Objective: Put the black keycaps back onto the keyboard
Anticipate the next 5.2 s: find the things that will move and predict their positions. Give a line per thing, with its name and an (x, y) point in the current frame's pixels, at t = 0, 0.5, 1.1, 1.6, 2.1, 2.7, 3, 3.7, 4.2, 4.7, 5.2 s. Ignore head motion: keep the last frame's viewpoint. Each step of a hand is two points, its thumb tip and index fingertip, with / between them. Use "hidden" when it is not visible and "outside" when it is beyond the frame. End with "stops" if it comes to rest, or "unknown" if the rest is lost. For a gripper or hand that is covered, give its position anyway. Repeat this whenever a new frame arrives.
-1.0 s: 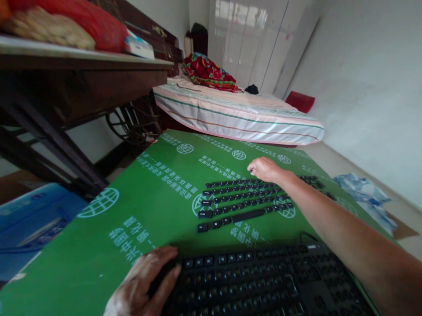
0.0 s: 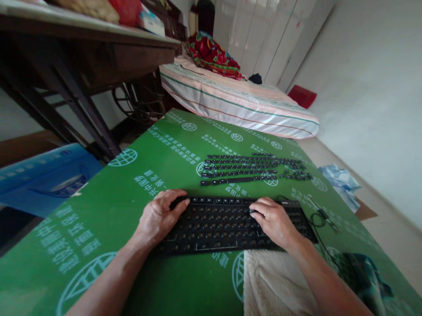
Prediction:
black keycap: (252, 212) (252, 212) (250, 202) (248, 202) (248, 202) (248, 201) (248, 201) hidden hidden hidden hidden
right hand: (253, 212)/(249, 214) (252, 212)/(247, 215) (250, 204)/(247, 205) (249, 204)/(247, 203) (248, 205)/(246, 203) (248, 205)/(246, 202) (248, 205)/(246, 202) (250, 212)/(248, 200) (248, 212)/(247, 202) stops

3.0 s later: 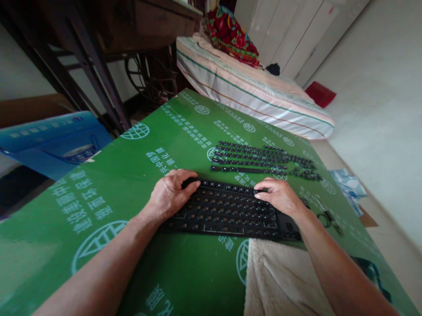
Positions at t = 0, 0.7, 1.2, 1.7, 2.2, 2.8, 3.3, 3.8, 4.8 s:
right hand: (256, 195)/(254, 191) (257, 201)/(257, 190) (256, 201)/(254, 192) (258, 201)/(255, 191) (257, 200)/(253, 192) (255, 201)/(253, 191) (244, 203)/(245, 191) (243, 202)/(245, 190) (253, 200)/(254, 193)

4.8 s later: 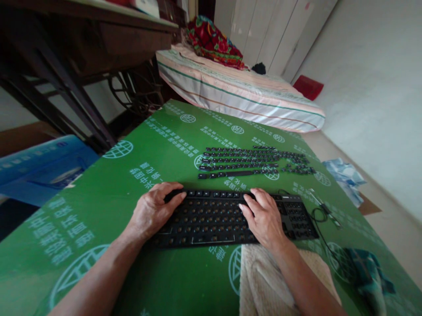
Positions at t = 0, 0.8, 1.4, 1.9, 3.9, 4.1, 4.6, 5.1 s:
black keycap: hidden hidden hidden hidden (251, 151) (254, 173) (252, 195) (251, 195)
left hand: (185, 194)/(183, 189) (186, 192)/(183, 189) (185, 192)/(181, 188) (182, 195)/(179, 188) (177, 201)/(179, 192) (183, 195)/(181, 190) stops
right hand: (243, 205)/(244, 197) (269, 194)/(265, 187) (279, 192)/(275, 188) (276, 192)/(271, 190) (251, 154)/(249, 154) (254, 176)/(251, 177) (253, 196)/(252, 201) (252, 197)/(252, 202)

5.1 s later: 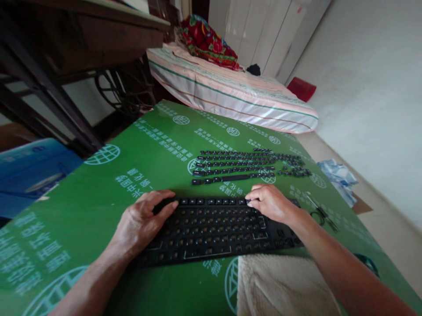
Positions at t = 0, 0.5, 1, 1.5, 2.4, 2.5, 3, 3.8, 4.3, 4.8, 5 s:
right hand: (249, 203)/(249, 209) (251, 203)/(251, 210) (252, 203)/(252, 209) (252, 204)/(251, 208) (251, 203)/(250, 208) (251, 203)/(250, 209) (251, 206)/(248, 204) stops

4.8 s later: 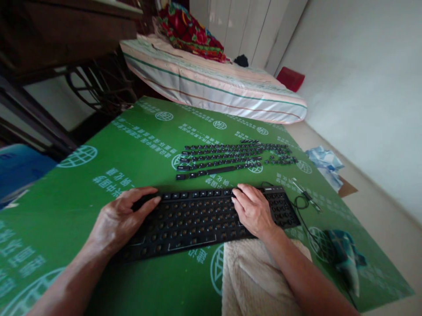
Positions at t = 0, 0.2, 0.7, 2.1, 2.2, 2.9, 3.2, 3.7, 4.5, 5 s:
right hand: (235, 199)/(231, 192) (234, 199)/(231, 193) (242, 192)/(237, 186) (245, 190)/(240, 191) (245, 191)/(239, 190) (243, 192)/(237, 191) (238, 196)/(234, 192) stops

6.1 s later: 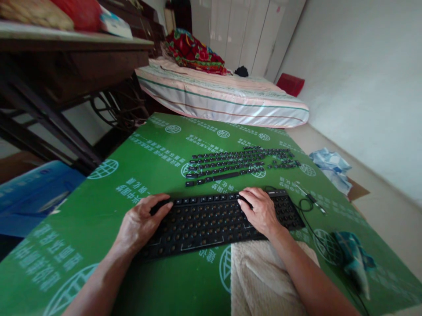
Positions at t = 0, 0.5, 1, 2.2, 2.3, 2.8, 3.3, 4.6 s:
black keycap: hidden hidden hidden (242, 149) (242, 146) (244, 183) (248, 211) (246, 212)
left hand: (172, 204)/(170, 200) (171, 204)/(169, 200) (169, 207)/(168, 201) (164, 217)/(165, 204) (165, 215)/(166, 204) (171, 207)/(170, 202) stops
right hand: (241, 200)/(238, 196) (240, 199)/(237, 195) (245, 190)/(239, 188) (244, 149)/(242, 151) (243, 148)/(242, 150) (245, 185)/(242, 187) (249, 213)/(244, 212) (248, 214)/(242, 215)

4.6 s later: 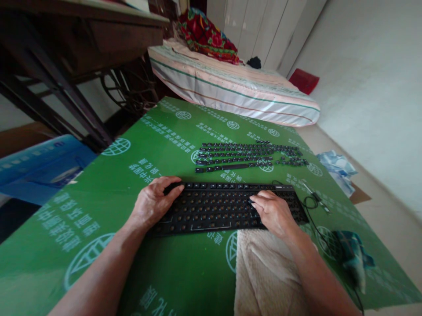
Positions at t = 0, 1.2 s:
black keycap: (252, 202) (253, 186)
right hand: (254, 203)/(248, 204) (253, 187)/(248, 187)

